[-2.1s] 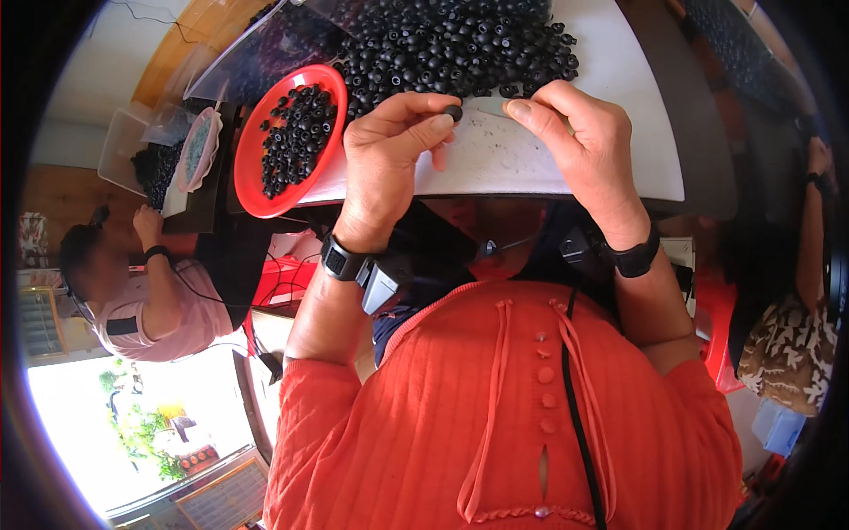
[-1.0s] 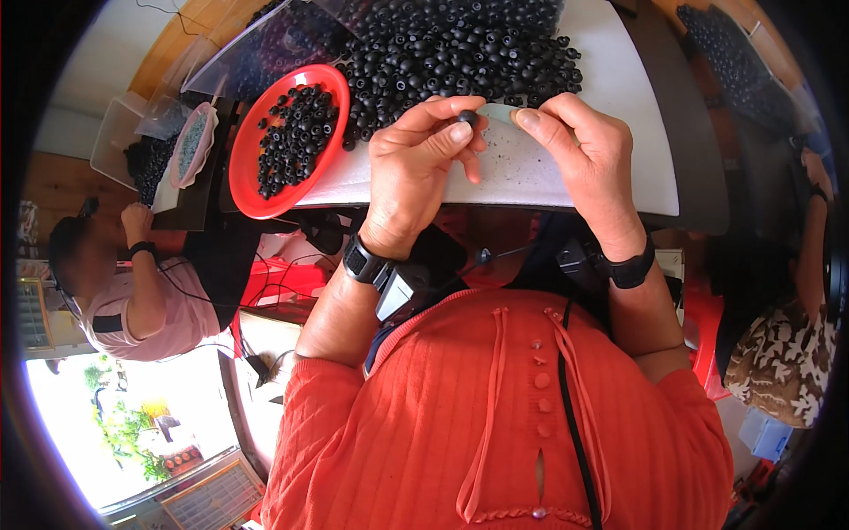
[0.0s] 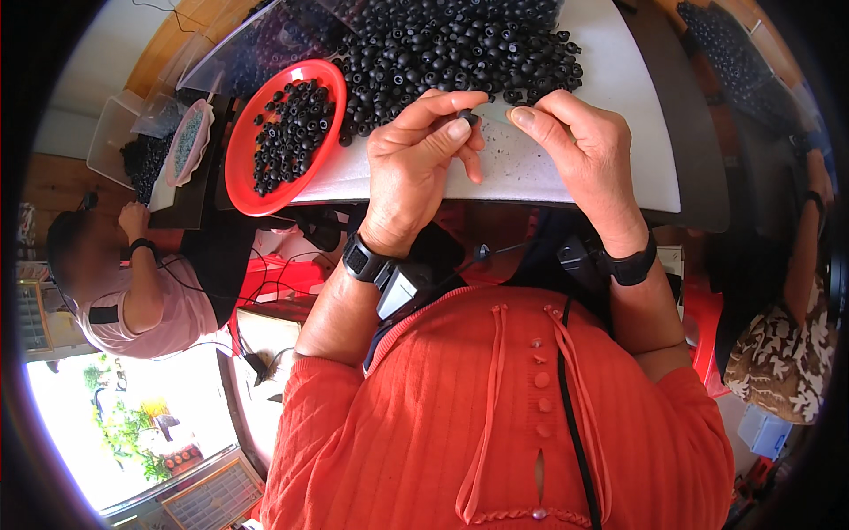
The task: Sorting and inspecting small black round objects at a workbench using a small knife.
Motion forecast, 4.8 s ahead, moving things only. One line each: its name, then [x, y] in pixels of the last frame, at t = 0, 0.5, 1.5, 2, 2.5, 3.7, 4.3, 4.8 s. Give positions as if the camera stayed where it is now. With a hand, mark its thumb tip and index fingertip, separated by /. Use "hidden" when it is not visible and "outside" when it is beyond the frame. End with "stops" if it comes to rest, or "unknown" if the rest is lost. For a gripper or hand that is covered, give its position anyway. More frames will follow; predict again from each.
small black round cap: hidden hidden hidden hidden hidden hidden [437, 140] [462, 133]
left hand: [462, 121]/[480, 95] [461, 121]/[481, 97] [461, 122]/[480, 100] [461, 122]/[478, 101] [460, 117]/[479, 97] [383, 132]/[388, 114] [429, 148]/[438, 131] [457, 149]/[467, 126]

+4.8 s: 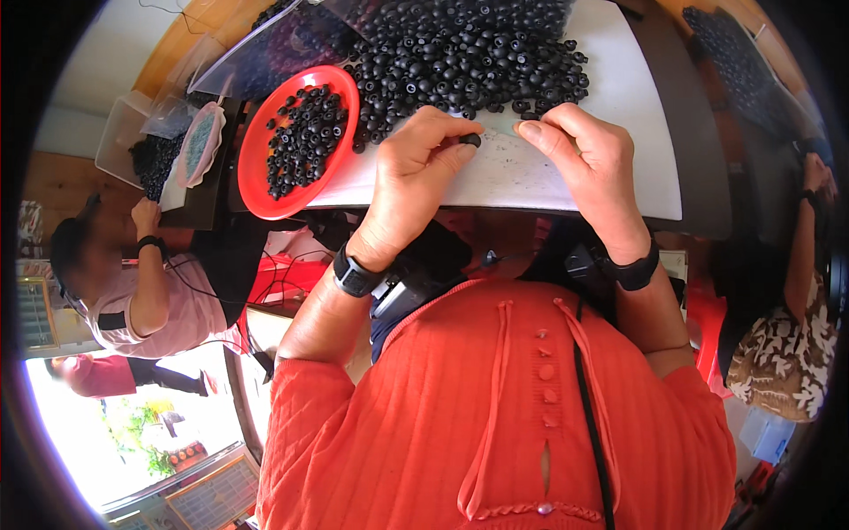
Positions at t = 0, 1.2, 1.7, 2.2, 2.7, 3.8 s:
left hand: [466, 155]/[475, 134] [470, 141]/[481, 115] stops

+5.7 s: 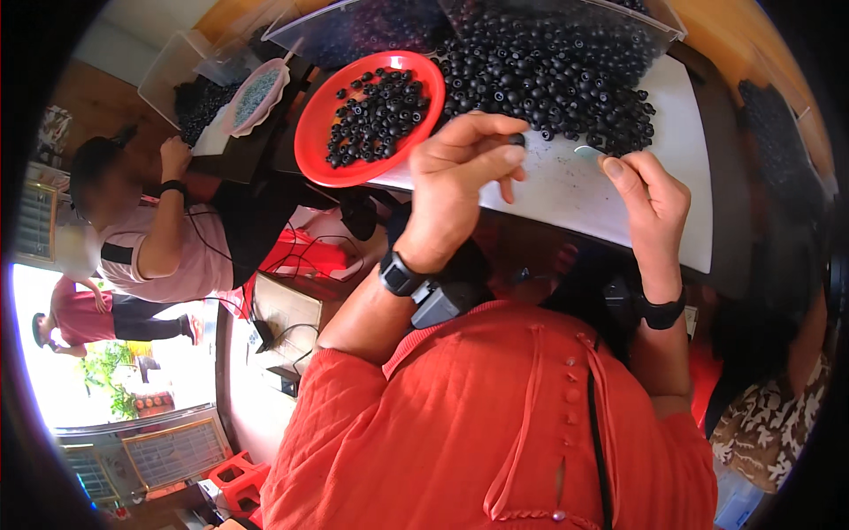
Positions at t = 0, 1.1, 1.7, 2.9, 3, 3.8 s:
small knife: [594, 156] [603, 149] [598, 147] [581, 154] stops
left hand: [512, 148]/[519, 125] [540, 143]/[538, 127] [529, 155]/[543, 141] [547, 158]/[563, 143] stops

